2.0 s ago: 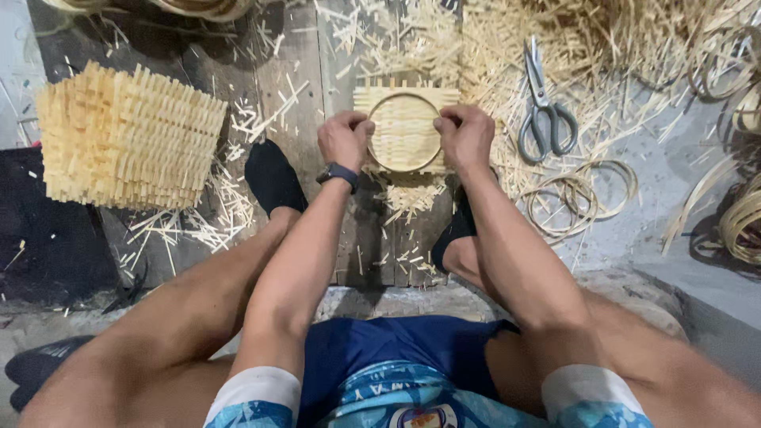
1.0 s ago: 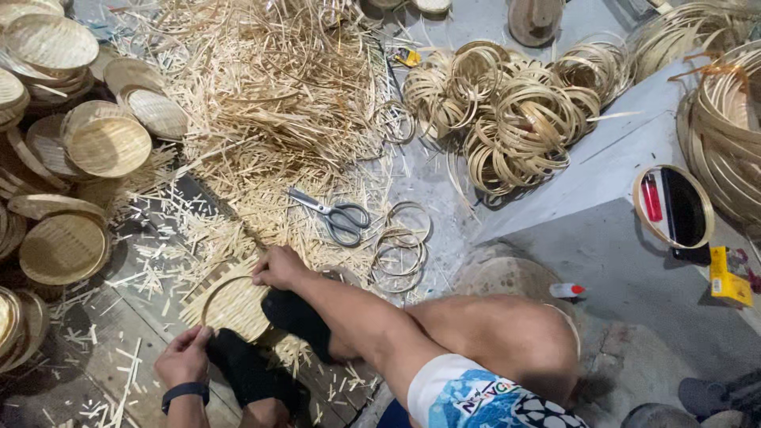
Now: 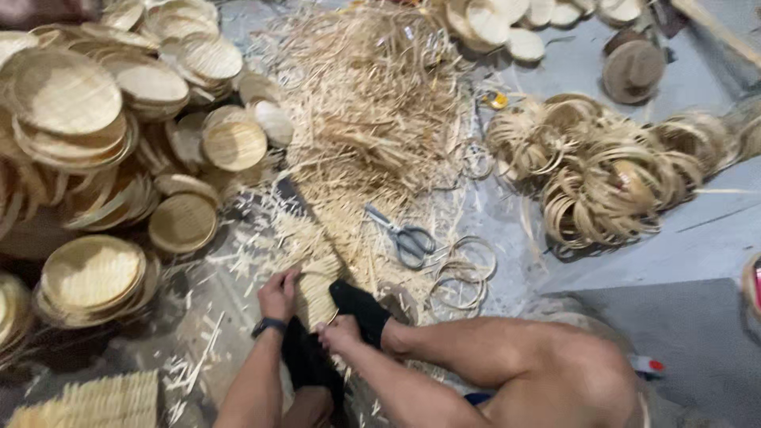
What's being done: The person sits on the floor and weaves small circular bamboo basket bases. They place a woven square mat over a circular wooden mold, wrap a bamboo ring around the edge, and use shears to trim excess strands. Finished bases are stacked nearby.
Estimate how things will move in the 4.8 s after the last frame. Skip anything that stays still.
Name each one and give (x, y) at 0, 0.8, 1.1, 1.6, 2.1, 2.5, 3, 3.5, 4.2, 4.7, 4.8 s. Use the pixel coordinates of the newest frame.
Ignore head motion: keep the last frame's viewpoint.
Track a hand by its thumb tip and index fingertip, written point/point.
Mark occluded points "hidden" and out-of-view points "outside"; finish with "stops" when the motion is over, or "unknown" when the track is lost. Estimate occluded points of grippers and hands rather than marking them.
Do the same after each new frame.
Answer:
grey-handled shears: (401, 235) (401, 235) (401, 235) (401, 235) (401, 235) (395, 244) (383, 276) (361, 282) (359, 282) (353, 284) (346, 285)
woven bamboo basket base: (314, 295) (314, 295) (314, 295) (298, 318) (309, 296) hidden hidden hidden hidden hidden hidden
bamboo ring: (316, 301) (312, 317) (310, 315) (302, 321) (311, 298) (299, 317) (306, 309) (306, 308) (311, 312) (303, 316) (309, 313)
left hand: (293, 272)/(293, 270) (292, 285)/(290, 292) (289, 287)/(282, 287) (275, 316)/(277, 321) (304, 297)/(293, 285) (309, 344)/(293, 334) (328, 325)/(308, 300) (330, 321)/(302, 301) (319, 329)/(304, 303) (330, 325)/(310, 302) (332, 322)/(317, 300)
right hand: (319, 326)/(325, 335) (316, 286)/(324, 288) (311, 282)/(317, 284) (274, 299)/(291, 295) (386, 224)/(393, 214) (409, 267)/(413, 246) (389, 293)/(397, 278) (374, 289)/(381, 272) (377, 283)/(380, 270) (369, 289)/(373, 272) (369, 289)/(371, 272)

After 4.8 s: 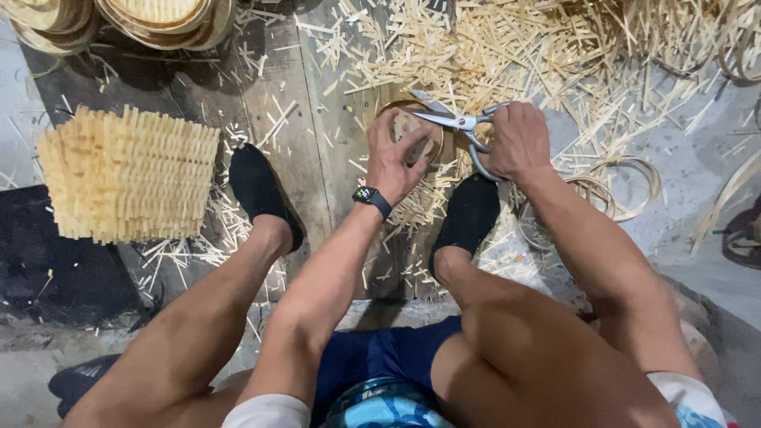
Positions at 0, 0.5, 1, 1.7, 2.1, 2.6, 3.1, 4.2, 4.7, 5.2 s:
grey-handled shears: (466, 124) (468, 128) (475, 131) (474, 124) (549, 102) (543, 97) stops
round wooden mold: (408, 136) (402, 139) (404, 138) (414, 140) (415, 141) (420, 161) (413, 143) (433, 144) (410, 151) (391, 147)
woven bamboo basket base: hidden hidden hidden hidden hidden hidden hidden (354, 118) outside outside
bamboo ring: (408, 134) (402, 137) (403, 137) (414, 139) (415, 137) (423, 155) (412, 143) (354, 118) outside outside
square woven bamboo mat: (167, 176) (167, 176) (167, 176) (167, 176) (167, 176) (167, 176) (167, 176) (167, 176) (167, 176) (124, 173)
left hand: (426, 160)/(425, 127) (419, 161)/(403, 116) (411, 163)/(405, 121) (406, 165)/(434, 140) (398, 113)/(390, 102) (415, 124)/(416, 116) (392, 162)/(397, 160) (323, 83)/(340, 94) (388, 130)/(397, 139) (175, 148)/(130, 142)
right hand: (486, 144)/(503, 125) (488, 146)/(504, 129) (492, 143)/(510, 129) (493, 142)/(514, 129) (525, 132)/(560, 115) (447, 141)/(451, 142) (440, 157)/(442, 163) (450, 148)/(445, 136) (431, 151)/(418, 136) (426, 153)/(426, 158)

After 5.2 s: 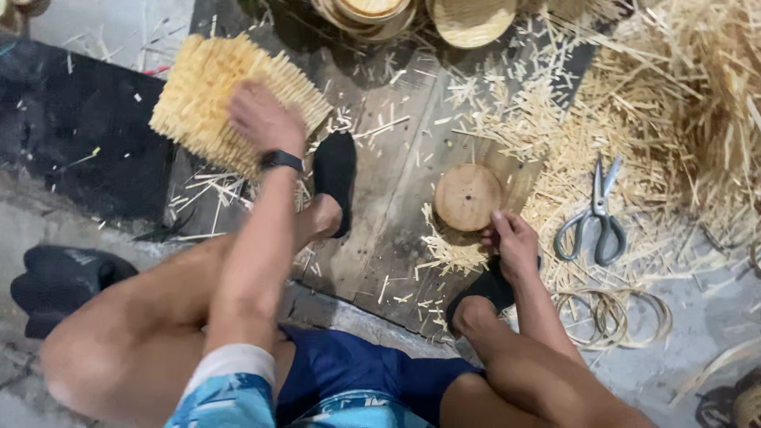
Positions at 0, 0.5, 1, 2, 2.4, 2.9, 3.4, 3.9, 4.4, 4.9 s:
square woven bamboo mat: (268, 109) (270, 111) (381, 117) (380, 73) (375, 67) (486, 199) (486, 197) (493, 199) (496, 205) (496, 205)
bamboo ring: (597, 316) (597, 316) (597, 316) (597, 316) (597, 316) (597, 316) (597, 316) (597, 316) (597, 316) (619, 333)
left hand: (295, 110)/(266, 87) (271, 108)/(263, 105) (407, 163)/(400, 155) (372, 121)/(360, 78) (349, 84)/(347, 87) (452, 229)/(456, 205) (439, 192)/(428, 179) (455, 230)/(454, 228) (448, 238)/(448, 237) (486, 290)/(484, 288)
right hand: (496, 213)/(492, 218) (501, 215)/(493, 228) (508, 221)/(500, 223) (516, 226)/(504, 227) (519, 225)/(507, 226) (507, 209)/(513, 208) (509, 208)/(514, 207) (511, 209)/(518, 205) (640, 324)/(655, 322) (618, 327)/(625, 329)

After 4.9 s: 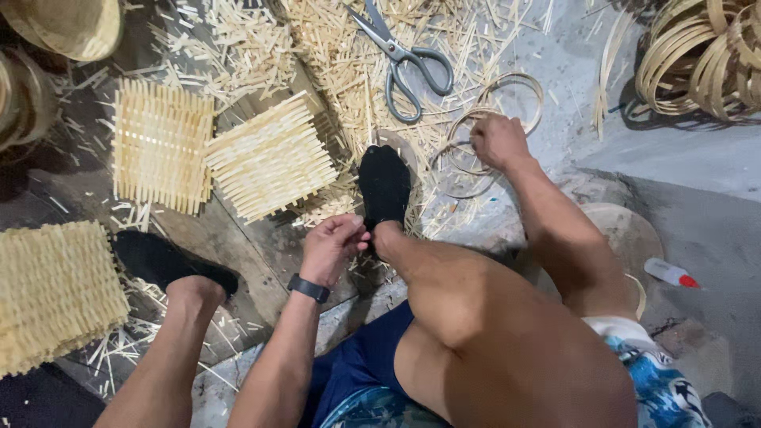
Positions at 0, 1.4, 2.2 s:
bamboo ring: (477, 141) (314, 228) (258, 177)
left hand: (353, 221)/(354, 219) (189, 174)/(253, 198) (198, 153)/(199, 181)
right hand: (471, 138)/(477, 134) (257, 234)/(247, 209) (259, 126)/(286, 145)

